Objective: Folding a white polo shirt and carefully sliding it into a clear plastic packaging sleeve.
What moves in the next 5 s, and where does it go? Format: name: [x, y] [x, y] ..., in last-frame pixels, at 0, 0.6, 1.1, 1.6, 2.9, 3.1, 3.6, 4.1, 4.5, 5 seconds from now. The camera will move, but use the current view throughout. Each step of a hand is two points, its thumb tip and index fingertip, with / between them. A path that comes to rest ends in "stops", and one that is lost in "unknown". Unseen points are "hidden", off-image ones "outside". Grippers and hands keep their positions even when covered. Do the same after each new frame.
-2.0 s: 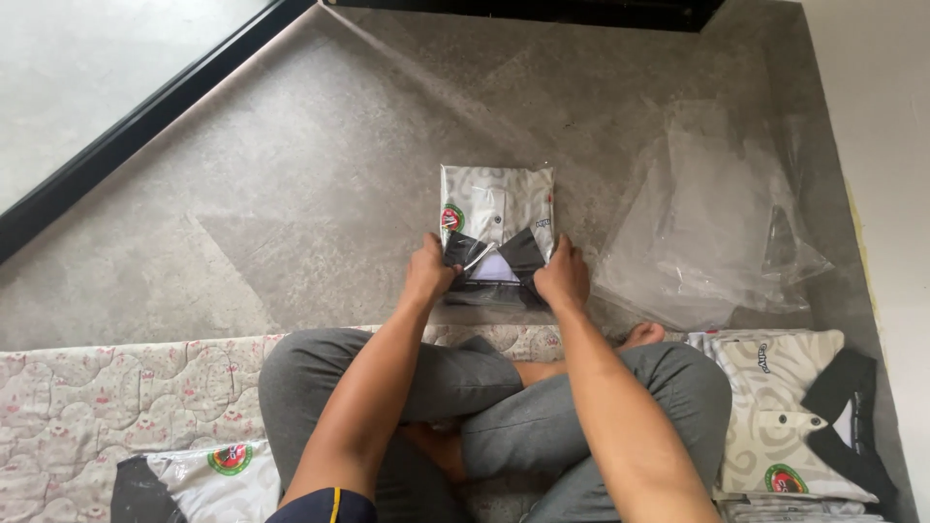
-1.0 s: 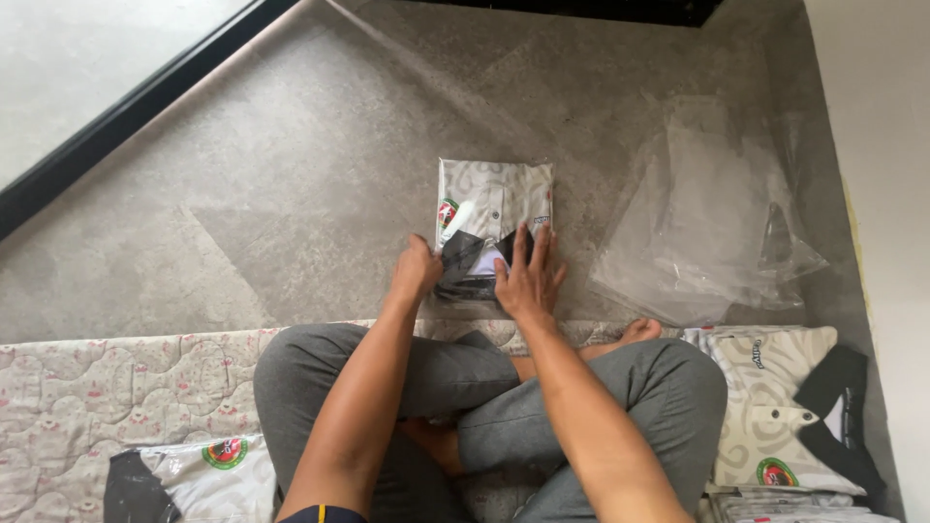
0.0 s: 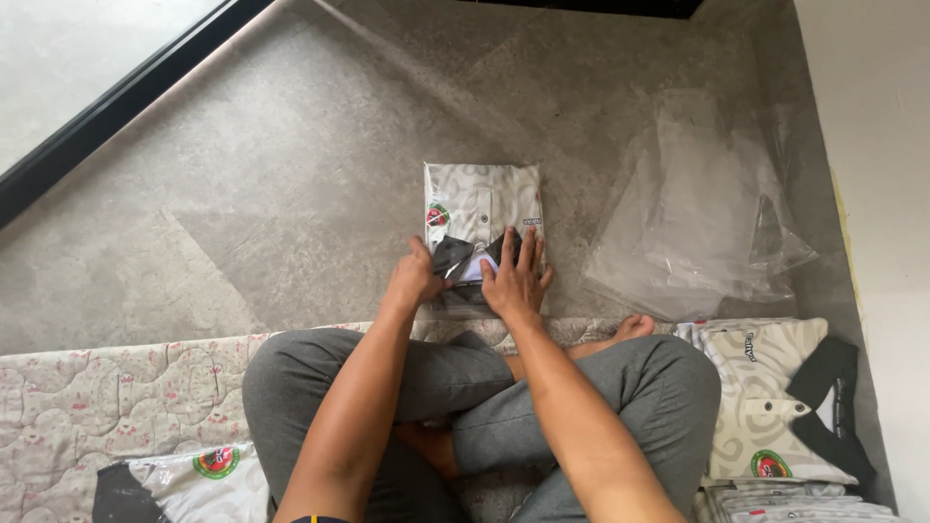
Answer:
folded white polo shirt in clear plastic sleeve: [482, 235] [485, 236] [491, 234] [489, 234] [485, 233] [489, 235] [482, 232] [484, 219] [477, 220] [478, 205]
left hand: [447, 280]/[423, 251] [419, 268]/[402, 256] [437, 277]/[406, 249] [481, 269]/[471, 231] [447, 242]/[426, 218] [441, 293]/[422, 278] [422, 287]/[414, 270] [424, 276]/[418, 271] [443, 260]/[422, 251] [481, 258]/[481, 229]
right hand: [481, 262]/[507, 231] [480, 265]/[509, 232] [479, 268]/[505, 231] [487, 251]/[512, 222] [536, 231]/[543, 218] [536, 280]/[561, 259] [534, 292]/[554, 265] [547, 281]/[561, 253] [489, 261]/[489, 237] [528, 228]/[493, 223]

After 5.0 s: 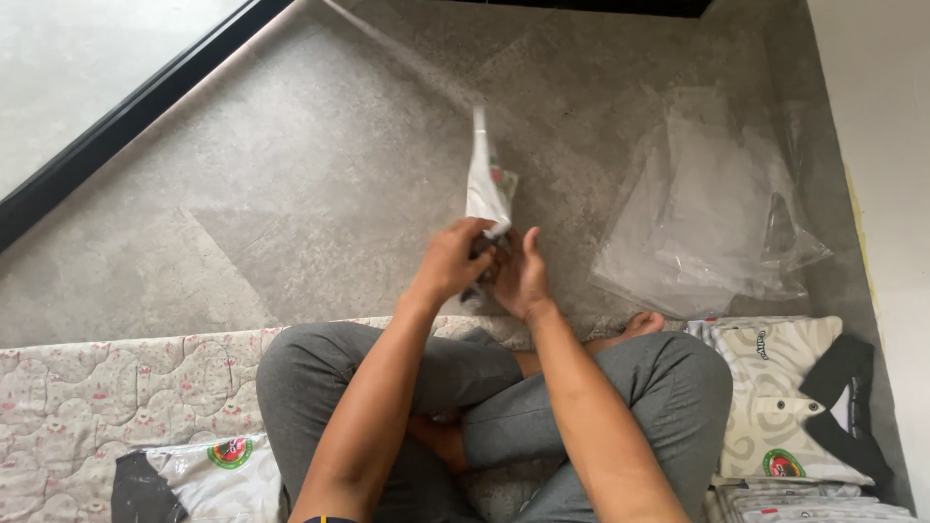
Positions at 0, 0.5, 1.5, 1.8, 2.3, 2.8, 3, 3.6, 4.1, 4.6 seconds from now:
folded white polo shirt in clear plastic sleeve: [488, 203] [498, 224] [489, 229] [490, 227] [492, 223] [495, 211] [495, 206] [491, 217] [487, 224] [476, 213]
left hand: [491, 256]/[491, 228] [446, 224]/[428, 227] [444, 262]/[414, 240] [466, 252]/[445, 218] [503, 247]/[492, 220] [552, 204]/[542, 168] [552, 194]/[544, 158] [506, 211]/[503, 169] [490, 241]/[487, 193] [460, 301]/[457, 247]
right hand: [538, 226]/[503, 221] [549, 226]/[504, 222] [534, 258]/[553, 240] [525, 255]/[541, 223] [495, 268]/[503, 228] [494, 258]/[507, 220] [494, 257]/[506, 223] [485, 261]/[500, 225] [482, 259]/[497, 228] [509, 250]/[506, 241]

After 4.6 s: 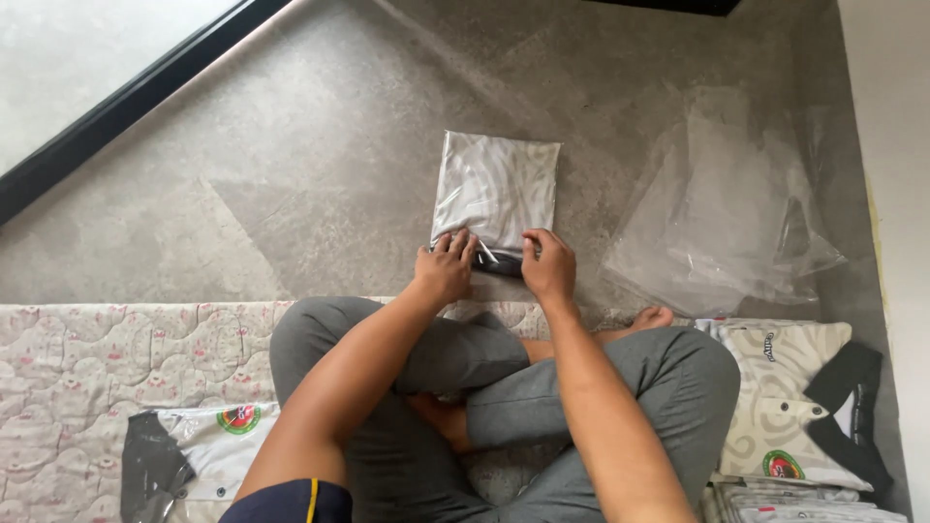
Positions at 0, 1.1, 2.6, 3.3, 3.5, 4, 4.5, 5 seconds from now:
folded white polo shirt in clear plastic sleeve: [494, 203] [503, 198] [511, 197] [510, 192] [512, 192] [509, 193] [509, 203] [515, 198]
left hand: [472, 290]/[473, 237] [488, 289]/[498, 256] [505, 234]/[523, 214] [504, 226]/[517, 208] [501, 225]/[514, 209] [496, 228]/[509, 221] [502, 238]/[509, 228] [524, 243]/[536, 215]
right hand: [525, 242]/[522, 233] [506, 277]/[500, 251] [496, 302]/[507, 262] [492, 300]/[504, 259] [492, 300]/[504, 260] [492, 299]/[504, 261] [494, 300]/[508, 258] [505, 298]/[538, 259]

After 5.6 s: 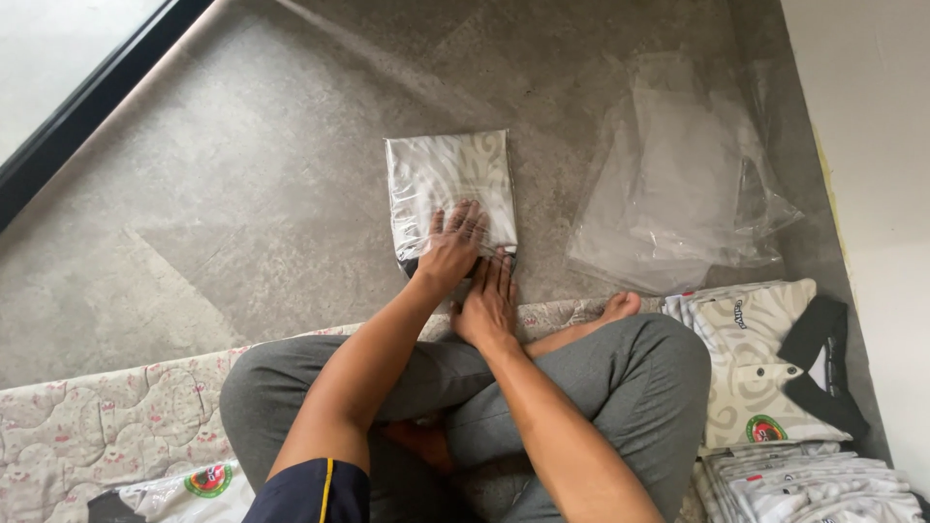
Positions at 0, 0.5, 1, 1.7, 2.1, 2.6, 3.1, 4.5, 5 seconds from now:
left hand: [472, 245]/[484, 218] [482, 261]/[488, 226] [481, 268]/[491, 235] [495, 266]/[506, 237] [490, 268]/[507, 247] [489, 274]/[509, 256] [493, 272]/[514, 256] [488, 284]/[499, 252] [437, 305]/[447, 277]
right hand: [453, 308]/[486, 259] [453, 308]/[485, 258] [457, 306]/[483, 262] [457, 308]/[484, 263] [458, 304]/[482, 265] [456, 299]/[481, 269] [455, 304]/[477, 267] [468, 322]/[492, 284] [468, 320]/[481, 283]

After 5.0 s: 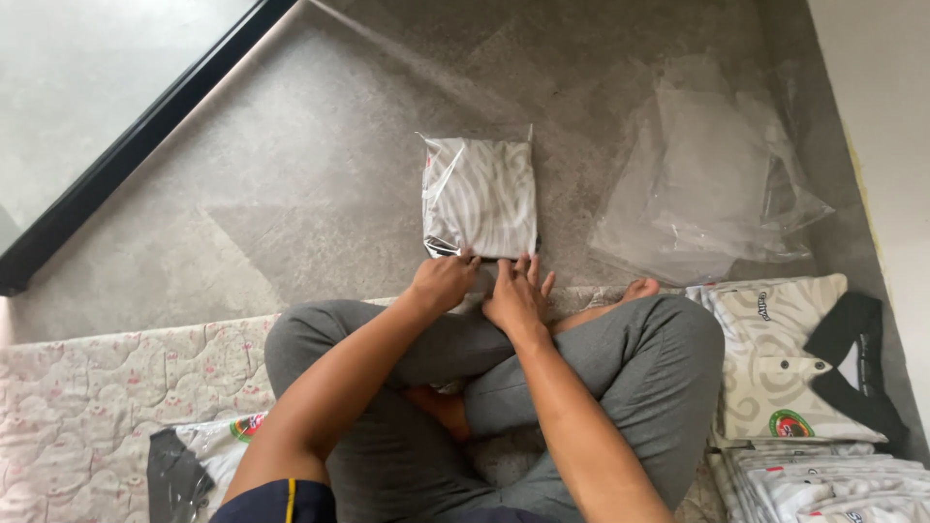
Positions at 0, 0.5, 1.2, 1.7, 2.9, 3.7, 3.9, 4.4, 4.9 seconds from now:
folded white polo shirt in clear plastic sleeve: [480, 199] [471, 199] [460, 204] [455, 200] stops
left hand: [464, 286]/[474, 260] [451, 285]/[439, 259] [423, 246]/[421, 243] [420, 248]/[415, 243] [403, 245]/[398, 249] [408, 245]/[400, 248] [405, 247]/[396, 258] stops
right hand: [492, 298]/[505, 264] [467, 295]/[466, 253] [448, 306]/[444, 248] [448, 298]/[439, 245] [447, 293]/[441, 246] [457, 264]/[455, 252] [459, 257]/[458, 257] [458, 260]/[457, 253] [459, 263]/[454, 262]

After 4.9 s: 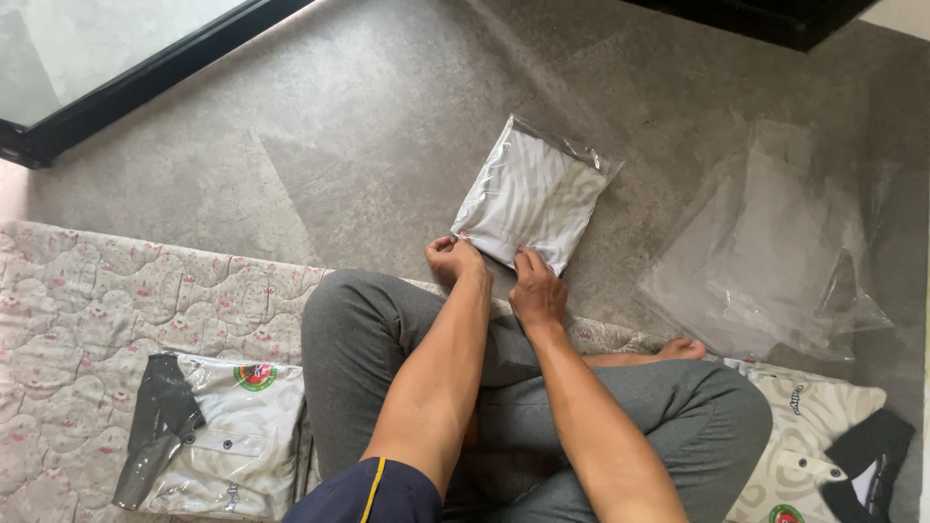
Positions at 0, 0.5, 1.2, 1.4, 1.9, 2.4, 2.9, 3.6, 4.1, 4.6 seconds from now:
folded white polo shirt in clear plastic sleeve: [532, 199] [531, 193] [539, 202] [545, 201] [547, 200] [552, 198] [548, 201] stops
left hand: [463, 232]/[450, 239] [460, 233]/[446, 227] [468, 234]/[464, 232] [479, 239]/[474, 237] [498, 257]/[475, 232] [515, 282]/[514, 249] [500, 253]/[494, 236] [485, 231]/[473, 228] [481, 247]/[478, 230] [481, 255]/[473, 243]
right hand: [521, 266]/[516, 264] [514, 274]/[517, 269] [517, 296]/[535, 269] [517, 298]/[547, 267] [518, 295]/[552, 262] [542, 304]/[561, 265] [526, 296]/[573, 267] [505, 300]/[525, 256] [504, 265]/[496, 246] [500, 255]/[500, 252]

